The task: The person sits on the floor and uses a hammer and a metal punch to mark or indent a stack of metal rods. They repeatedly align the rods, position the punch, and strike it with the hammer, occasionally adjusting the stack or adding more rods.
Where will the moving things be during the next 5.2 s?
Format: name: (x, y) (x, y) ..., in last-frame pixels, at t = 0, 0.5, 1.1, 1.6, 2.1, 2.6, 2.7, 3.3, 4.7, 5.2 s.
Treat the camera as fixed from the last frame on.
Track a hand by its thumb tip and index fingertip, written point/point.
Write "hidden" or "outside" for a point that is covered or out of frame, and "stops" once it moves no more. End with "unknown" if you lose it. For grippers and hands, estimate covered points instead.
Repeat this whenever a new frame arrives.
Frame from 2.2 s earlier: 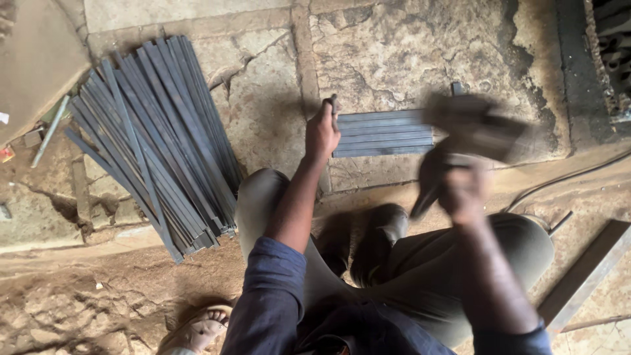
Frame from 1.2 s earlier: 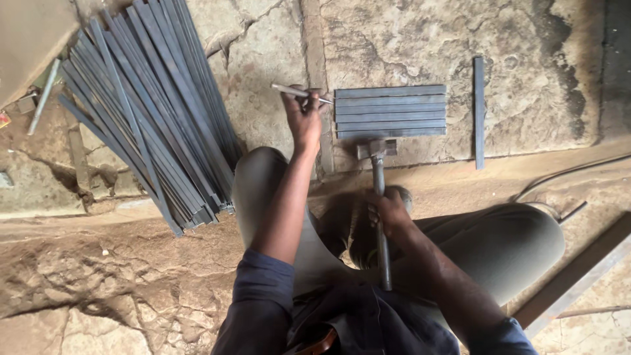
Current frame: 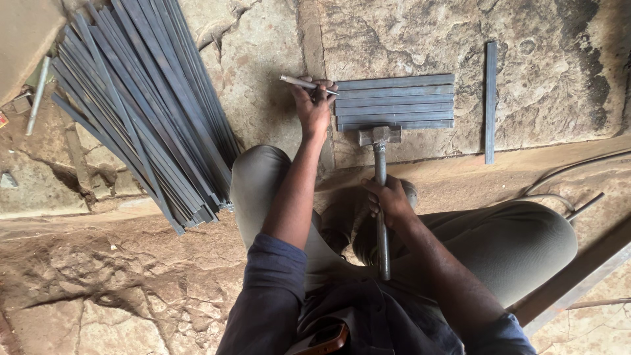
metal-handled hammer: (381, 177) (381, 178) (383, 180) (514, 148) (401, 136) (389, 174) (387, 172) (386, 172) (417, 153) (384, 116)
metal punch: (309, 86) (309, 86) (318, 78) (345, 85) (337, 86) (303, 88) (304, 86) (309, 84) (334, 87) (336, 89)
left hand: (321, 88)/(311, 79) (322, 88)/(312, 80) (331, 85)/(324, 73) (344, 87)/(344, 78) (339, 80)/(334, 74) (315, 86)/(308, 80) (318, 85)/(309, 81) (322, 85)/(311, 78) (343, 86)/(338, 83) (340, 82)/(334, 82)
right hand: (364, 181)/(372, 187) (364, 181)/(372, 188) (366, 181)/(373, 189) (472, 182)/(467, 171) (390, 132)/(392, 149) (387, 161)/(382, 178) (386, 161)/(380, 179) (384, 163)/(378, 180) (409, 167)/(405, 162) (375, 121)/(380, 120)

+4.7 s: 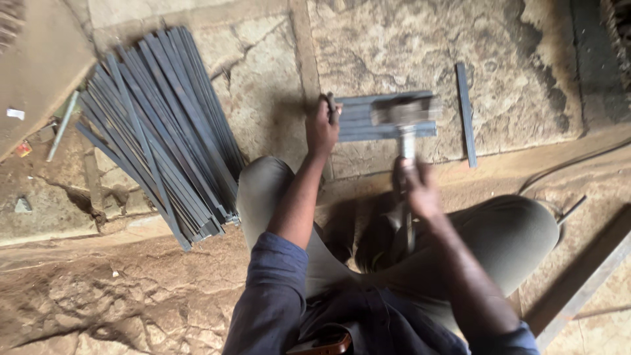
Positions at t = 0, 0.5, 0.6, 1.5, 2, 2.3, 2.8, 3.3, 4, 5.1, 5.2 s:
metal-handled hammer: (407, 153) (376, 126) (381, 155) (388, 201) (372, 184) (394, 169) (387, 177) (385, 183) (386, 179) (385, 168) (385, 168)
metal punch: (331, 106) (333, 109) (327, 109) (341, 240) outside hidden hidden hidden hidden (307, 106) (308, 105)
left hand: (339, 106)/(335, 103) (336, 103)/(331, 103) (332, 100)/(327, 99) (398, 266)/(402, 243) outside outside outside outside outside (319, 104)/(311, 102) (320, 102)/(312, 101)
right hand: (401, 166)/(398, 163) (369, 130)/(373, 131) (373, 165)/(367, 163) (375, 198)/(382, 205) (362, 187)/(367, 193) (380, 167)/(388, 175) (373, 178)/(378, 183) (371, 183)/(374, 188) (373, 179)/(376, 185) (372, 168)/(378, 175) (371, 169)/(376, 175)

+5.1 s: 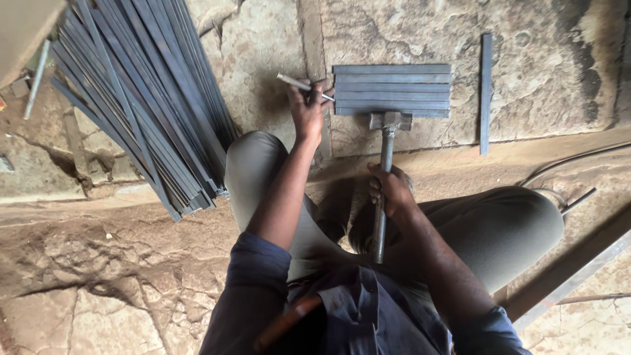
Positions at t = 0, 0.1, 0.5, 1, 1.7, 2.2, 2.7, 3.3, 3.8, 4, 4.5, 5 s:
metal-handled hammer: (385, 166) (385, 166) (383, 166) (382, 168) (383, 170) (414, 150) (379, 100) (390, 168) stops
metal punch: (304, 87) (304, 86) (304, 86) (306, 86) (308, 86) (331, 86) (342, 93) (305, 87) stops
left hand: (317, 85)/(308, 82) (318, 83)/(309, 81) (318, 83)/(309, 81) (319, 85)/(310, 82) (322, 86)/(314, 83) (339, 90)/(337, 87) (344, 92)/(345, 86) (318, 85)/(310, 82) (322, 88)/(312, 84) stops
right hand: (371, 165)/(376, 172) (370, 166)/(374, 173) (367, 166)/(373, 174) (367, 168)/(372, 176) (367, 170)/(372, 177) (404, 164)/(403, 162) (384, 113)/(394, 122) (391, 160)/(381, 176) stops

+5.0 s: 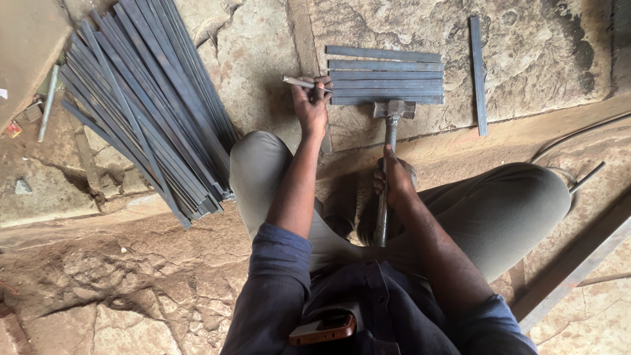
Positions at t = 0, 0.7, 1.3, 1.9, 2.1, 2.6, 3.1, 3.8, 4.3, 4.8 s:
metal-handled hammer: (388, 153) (570, 134) (395, 149) (394, 142) (393, 143) (394, 145) (393, 146) (392, 147) (576, 107) (389, 140)
metal punch: (307, 84) (344, 87) (308, 87) (300, 86) (304, 84) (305, 83) (305, 82) (319, 76) (339, 84) (335, 82)
left hand: (320, 84)/(313, 81) (344, 84)/(347, 75) (318, 77)/(314, 76) (313, 81)/(302, 79) (318, 81)/(305, 77) (318, 81)/(306, 77) (318, 80)/(305, 76) (333, 79)/(325, 73) (343, 81)/(341, 77) (340, 77)/(337, 73)
right hand: (389, 146)/(382, 164) (571, 149)/(497, 127) (386, 148)/(386, 160) (392, 138)/(384, 150) (392, 139)/(384, 151) (393, 141)/(384, 154) (393, 141)/(383, 155) (391, 142)/(383, 156) (495, 144)/(472, 116) (378, 153)/(383, 156)

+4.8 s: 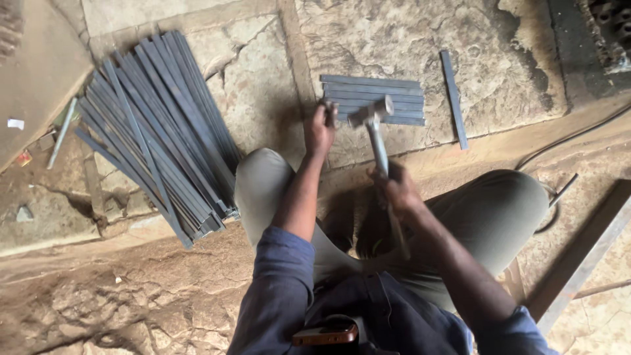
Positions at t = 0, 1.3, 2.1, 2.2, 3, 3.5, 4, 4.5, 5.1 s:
metal-handled hammer: (381, 158) (383, 180) (385, 187) stops
metal punch: (329, 111) (350, 95) (330, 91) (328, 89) (312, 82) (312, 82) (301, 79) (388, 135) (478, 128)
single flat metal strip: (455, 100) (455, 100) (453, 96) (451, 94) (422, 94) (417, 94) (430, 91) (433, 96) (433, 96)
left hand: (333, 107)/(330, 103) (350, 129)/(344, 82) (338, 124)/(324, 96) (337, 122)/(321, 95) (334, 108)/(307, 88) (332, 108)/(313, 93) (307, 85)/(303, 91) (380, 143)/(382, 134) (353, 133)/(353, 98)
right hand: (372, 170)/(375, 173) (370, 190)/(376, 183) (453, 108)/(461, 110) (449, 118)/(458, 111) (414, 122)/(421, 111) (411, 124)/(417, 109) (429, 113)/(439, 100) (389, 141)/(384, 140) (479, 113)/(475, 109)

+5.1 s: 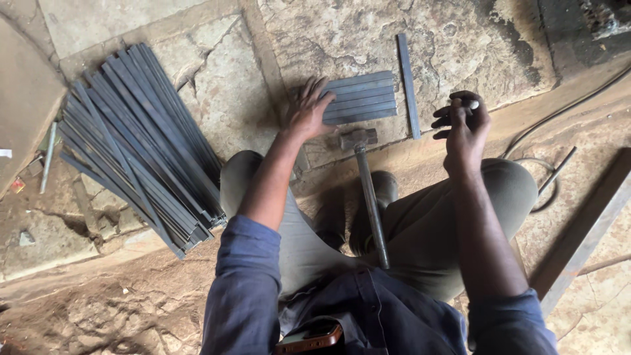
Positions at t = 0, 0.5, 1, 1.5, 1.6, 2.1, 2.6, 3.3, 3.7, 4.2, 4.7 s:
metal-handled hammer: (367, 182) (367, 182) (367, 182) (370, 178) (371, 177) (389, 167) (383, 169) (384, 170) (376, 173) (359, 182) (350, 191)
metal punch: (456, 114) (435, 116) (381, 167) (376, 179) (377, 177) (395, 172) (389, 173) (389, 172) (378, 172) (358, 178) (298, 144)
set of short flat metal strips: (345, 101) (346, 99) (345, 99) (343, 100) (342, 99) (333, 107) (317, 113) (314, 116) stops
left hand: (336, 130)/(332, 94) (336, 131)/(338, 95) (336, 128)/(337, 98) (335, 130)/(334, 100) (334, 131)/(333, 100) (325, 138)/(324, 105) (313, 144)/(310, 112) (309, 148)/(307, 116) (313, 145)/(305, 100) (364, 187)/(363, 173) (272, 130)/(281, 127)
right hand: (454, 99)/(450, 95) (432, 106)/(428, 100) (371, 168)/(380, 152) (365, 189)/(374, 169) (367, 189)/(376, 169) (383, 179)/(390, 159) (376, 180)/(384, 160) (377, 180)/(386, 160) (370, 182)/(377, 161) (355, 191)/(358, 165) (350, 201)/(358, 160)

